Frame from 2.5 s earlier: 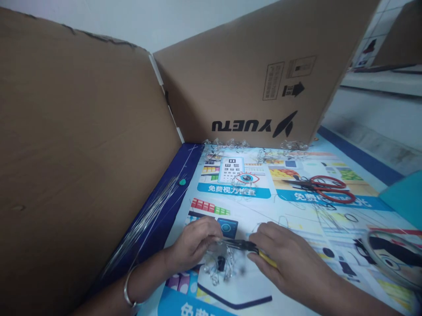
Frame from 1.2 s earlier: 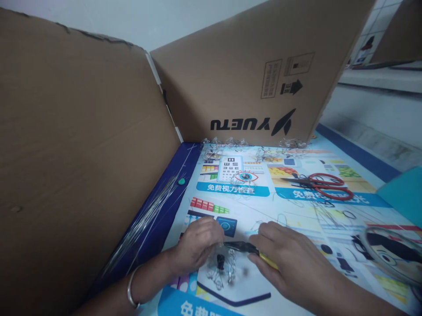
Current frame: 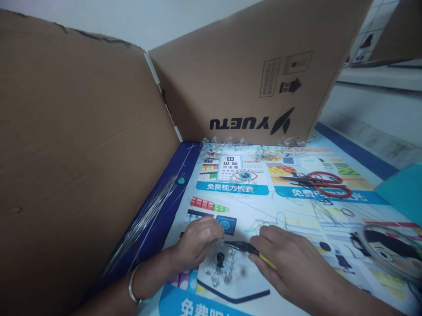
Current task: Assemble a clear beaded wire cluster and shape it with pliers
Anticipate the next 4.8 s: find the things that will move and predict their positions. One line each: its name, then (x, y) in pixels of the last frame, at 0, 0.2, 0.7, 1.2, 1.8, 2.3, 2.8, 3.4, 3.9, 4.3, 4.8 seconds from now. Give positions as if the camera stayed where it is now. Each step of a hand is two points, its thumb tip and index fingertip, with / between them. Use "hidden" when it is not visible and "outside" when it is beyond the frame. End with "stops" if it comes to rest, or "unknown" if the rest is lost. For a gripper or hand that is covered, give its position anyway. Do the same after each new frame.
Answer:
clear beaded wire cluster: (221, 262) (221, 260) (224, 262) (225, 263) (227, 264) (228, 268) (229, 270) (231, 270) stops
left hand: (217, 239)/(225, 244) (214, 236)/(220, 242) (215, 251)/(222, 253) (218, 249)/(226, 250) (222, 239)/(225, 242) (222, 238)/(225, 243) (223, 240)/(226, 244) (222, 243)/(229, 246) (224, 243)/(232, 247) stops

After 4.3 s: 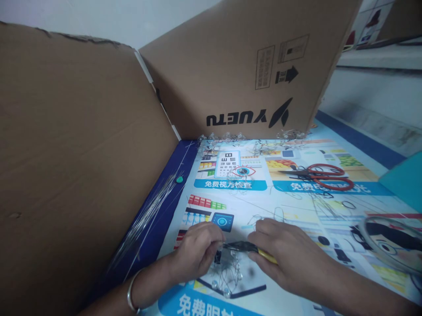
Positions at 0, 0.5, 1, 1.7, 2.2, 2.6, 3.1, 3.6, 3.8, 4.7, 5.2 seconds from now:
clear beaded wire cluster: (226, 268) (226, 268) (222, 267) (221, 270) (219, 270) (214, 268) (212, 270) (216, 272) (217, 272) (221, 281) (219, 279)
yellow-handled pliers: (255, 248) (255, 249) (261, 243) (264, 255) (266, 252) (259, 244) (245, 244) (257, 231) stops
left hand: (219, 243)/(226, 246) (218, 243)/(226, 246) (214, 243)/(221, 246) (213, 249)/(223, 252) (215, 250)/(223, 254) (207, 245)/(215, 249) (208, 243)/(212, 248) (207, 242)/(212, 247) (208, 242)/(212, 247) (212, 256)/(219, 260) (209, 253)/(218, 257)
right hand: (254, 251)/(256, 253) (256, 253)/(258, 254) (261, 248)/(261, 247) (263, 261)/(262, 259) (263, 258)/(261, 257) (254, 251)/(252, 245) (231, 259)/(230, 246) (227, 255)/(228, 259) (229, 252)/(229, 257) stops

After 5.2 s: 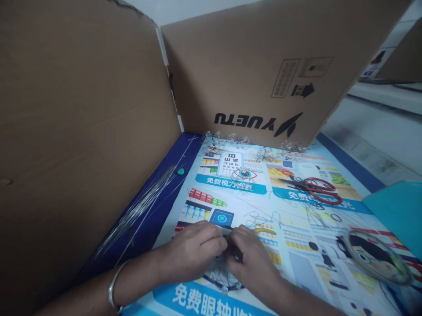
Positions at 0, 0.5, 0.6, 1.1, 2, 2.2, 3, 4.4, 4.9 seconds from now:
clear beaded wire cluster: (222, 272) (224, 278) (225, 278) (220, 273) (220, 270) (220, 268) (221, 269) (219, 260) (219, 257)
yellow-handled pliers: (258, 231) (258, 231) (258, 231) (258, 231) (258, 231) (258, 231) (258, 231) (255, 247) (259, 238)
left hand: (217, 247)/(224, 251) (222, 257)/(226, 256) (223, 260)/(226, 259) (215, 249)/(223, 256) (218, 243)/(222, 252) (219, 241)/(222, 248) (223, 238)/(223, 247) (216, 225)/(217, 234) (215, 224)/(216, 233)
right hand: (232, 250)/(232, 255) (229, 251)/(232, 255) (229, 253)/(231, 256) (231, 252)/(233, 256) (230, 251)/(230, 257) (228, 252)/(231, 258) (227, 250)/(230, 260) (269, 262)/(255, 241) (266, 252)/(260, 243)

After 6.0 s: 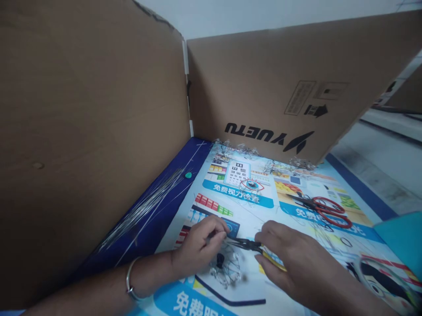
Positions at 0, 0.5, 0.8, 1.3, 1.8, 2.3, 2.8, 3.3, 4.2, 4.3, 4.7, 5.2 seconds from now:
yellow-handled pliers: (258, 248) (258, 252) (259, 250) (259, 251) (259, 257) (259, 257) (259, 255) (259, 255) (262, 262) (260, 258) (261, 255) (261, 254)
right hand: (263, 253)/(258, 248) (264, 256)/(259, 254) (265, 254)/(259, 252) (264, 255)/(259, 254) (262, 261)/(257, 260) (264, 262)/(258, 261) (263, 263)/(257, 260) (262, 261)/(255, 259) (264, 264)/(268, 277) (262, 260)/(266, 272) (263, 259)/(260, 261) (263, 259)/(255, 255)

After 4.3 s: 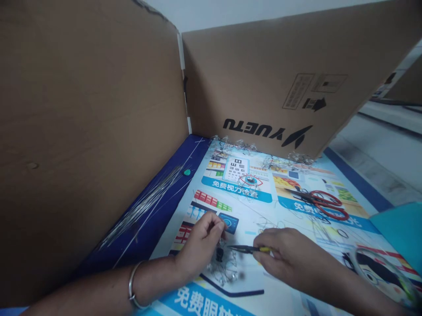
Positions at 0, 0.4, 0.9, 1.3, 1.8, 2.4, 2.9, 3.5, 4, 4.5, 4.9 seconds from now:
left hand: (223, 222)/(223, 232) (222, 224)/(226, 232) (223, 226)/(226, 234) (223, 227)/(227, 235) (222, 228)/(227, 234) (220, 225)/(227, 232) (218, 222)/(224, 231) (218, 222)/(223, 230) (223, 226)/(226, 231) (225, 229)/(230, 237) (222, 226)/(226, 237)
right hand: (260, 252)/(264, 264) (260, 251)/(258, 253) (260, 252)/(253, 247) (259, 252)/(252, 247) (257, 250)/(249, 245) (256, 250)/(249, 246) (256, 251)/(249, 247) (256, 249)/(249, 245) (259, 251)/(253, 250) stops

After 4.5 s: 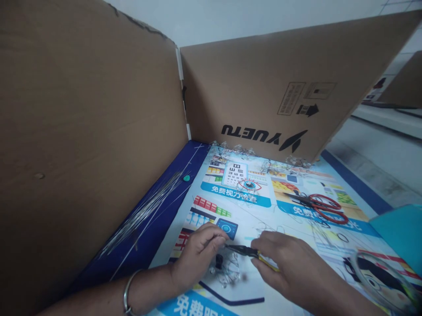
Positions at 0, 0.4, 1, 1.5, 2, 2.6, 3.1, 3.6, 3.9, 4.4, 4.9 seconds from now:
left hand: (223, 235)/(228, 243) (220, 232)/(224, 243) (220, 234)/(223, 246) stops

